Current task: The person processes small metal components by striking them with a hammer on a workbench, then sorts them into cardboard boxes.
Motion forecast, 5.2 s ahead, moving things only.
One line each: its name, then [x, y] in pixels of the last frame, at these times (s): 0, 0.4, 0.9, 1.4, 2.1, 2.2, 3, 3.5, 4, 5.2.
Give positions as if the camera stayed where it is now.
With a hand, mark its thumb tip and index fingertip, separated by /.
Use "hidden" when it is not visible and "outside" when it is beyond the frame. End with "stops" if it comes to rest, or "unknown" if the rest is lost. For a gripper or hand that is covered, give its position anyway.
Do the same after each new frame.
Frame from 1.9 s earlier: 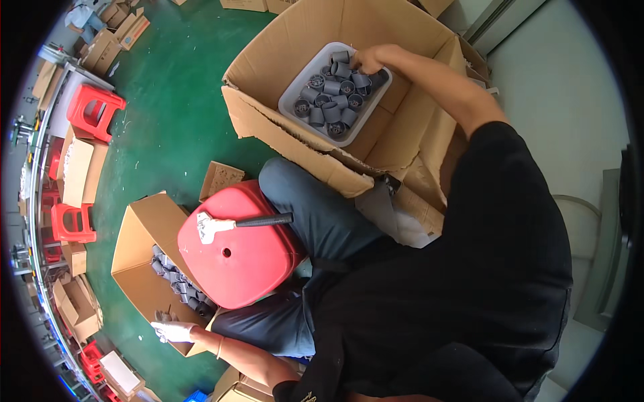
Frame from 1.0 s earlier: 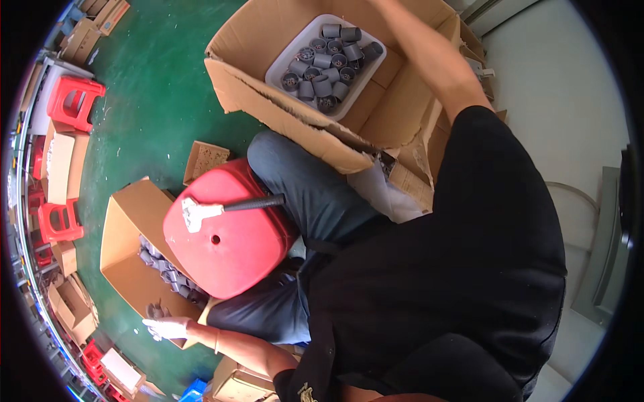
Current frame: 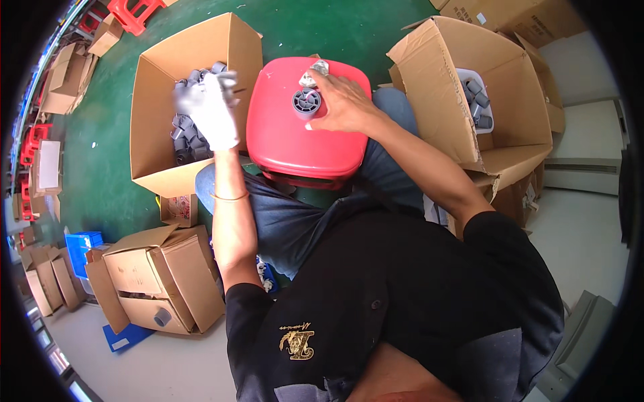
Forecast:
hammer with white-wrapped head and black handle: [324, 80] [336, 94] [335, 96] [335, 97] [336, 96] [335, 96] [337, 95] [366, 82] [408, 46] [335, 95]
pronged metal punch tool: [226, 90] [286, 90] [285, 93] [286, 91] [283, 79] [283, 80] [286, 90] [287, 90] [298, 86] hidden
gray cylindrical component: [307, 103] [299, 105] [299, 105] [299, 105] [302, 105] [302, 105] [307, 108] hidden hidden [180, 134]
left hand: [209, 75]/[224, 80] [280, 81]/[283, 83] [284, 82]/[288, 88] [286, 80]/[291, 88] [294, 86]/[300, 81] [296, 89]/[299, 80] [303, 95]/[302, 90] [306, 94]/[305, 94] [316, 93]/[312, 85] [149, 130]/[156, 135]
right hand: [319, 118]/[314, 79] [360, 119]/[369, 85] unknown

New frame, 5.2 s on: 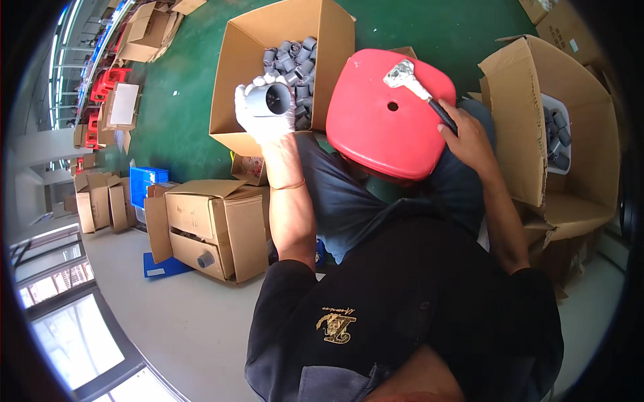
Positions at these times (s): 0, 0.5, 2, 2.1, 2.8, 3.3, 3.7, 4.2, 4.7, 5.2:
hammer with white-wrapped head and black handle: [427, 96] [433, 101] [433, 101] [433, 101] [433, 101] [426, 98] [430, 98] [444, 107] [446, 97] [427, 100]
pronged metal punch tool: hidden [244, 87] [279, 60] [280, 64] [382, 79] [382, 80] [376, 69] [387, 78] [392, 78] [335, 78]
gray cylindrical component: hidden hidden [533, 99] [493, 99] [390, 96] [390, 96] [391, 98] [370, 92] [346, 86] [322, 82]
left hand: [239, 89]/[245, 95] [235, 73]/[241, 70] [274, 57]/[272, 63] [273, 53]/[277, 58] [378, 68]/[381, 75] [375, 80]/[381, 69] [390, 73]/[387, 77] [401, 92]/[403, 85] [403, 89]/[401, 81] [291, 59]/[300, 70]
right hand: [448, 128]/[442, 106] [576, 155]/[579, 125] [533, 108]/[539, 75] [502, 112]/[507, 78] [411, 121]/[421, 72] [444, 123]/[454, 98] [445, 127]/[449, 104] [461, 142]/[458, 116] [461, 136]/[459, 108] [446, 129]/[445, 109]

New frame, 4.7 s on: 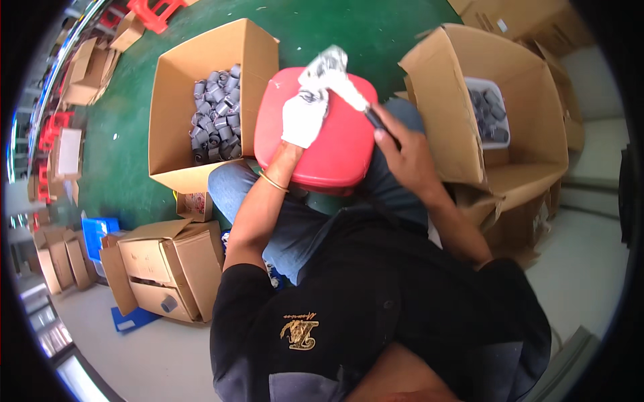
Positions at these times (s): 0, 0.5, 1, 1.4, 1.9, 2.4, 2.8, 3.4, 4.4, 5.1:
hammer with white-wrapped head and black handle: [360, 104] [346, 110] [346, 116] [346, 116] [346, 116] [346, 116] [346, 116] [344, 110] [372, 106] [371, 91]
pronged metal punch tool: [310, 96] [256, 106] [209, 119] [175, 131] [180, 142] [202, 118] [255, 111] [301, 98] [301, 98] [310, 96]
gray cylindrical component: [265, 113] [242, 112] hidden hidden hidden hidden hidden hidden hidden hidden
gray cylindrical component: hidden hidden hidden hidden hidden [486, 105] [312, 112] [310, 115] hidden hidden
left hand: [322, 104]/[320, 97] [211, 95]/[220, 104] [174, 134]/[168, 125] [164, 113]/[173, 118] [165, 127]/[172, 135] [201, 108]/[193, 108] [244, 92]/[255, 106] [298, 96]/[299, 89] [319, 105]/[321, 98] [323, 104]/[323, 95]
right hand: [382, 137]/[376, 111] [369, 134]/[365, 115] [488, 116]/[489, 90] [514, 125]/[510, 118] [496, 138]/[496, 139] [481, 126]/[486, 94] [321, 127]/[320, 109] [363, 127]/[362, 105] [386, 135]/[383, 110] [384, 128]/[380, 99]

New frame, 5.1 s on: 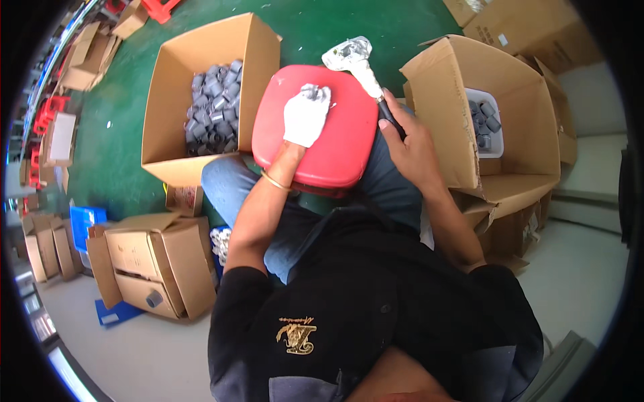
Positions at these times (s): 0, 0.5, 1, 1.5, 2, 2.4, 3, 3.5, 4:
hammer with white-wrapped head and black handle: [375, 91] [346, 106] [343, 118] [343, 118] [343, 118] [343, 118] [343, 118] [341, 109] [360, 99]
pronged metal punch tool: [312, 92] [259, 98] [210, 108] [170, 119] [184, 118] [227, 96] [299, 93] [293, 81] [306, 93]
gray cylindrical component: hidden hidden hidden hidden [502, 114] [358, 102] [313, 110] [313, 110] hidden
left hand: [324, 101]/[325, 93] [189, 99]/[199, 99] [175, 115]/[167, 108] [153, 107]/[167, 108] [169, 103]/[184, 101] [211, 82]/[213, 88] [295, 87]/[298, 97] [303, 91]/[306, 82] [320, 99]/[318, 93]
right hand: [385, 128]/[383, 100] [365, 129]/[360, 109] [499, 135]/[499, 113] [492, 129]/[492, 122] [501, 123]/[500, 115] [357, 125]/[362, 78] [346, 125]/[353, 92] [359, 134]/[360, 113] [389, 141]/[384, 108]

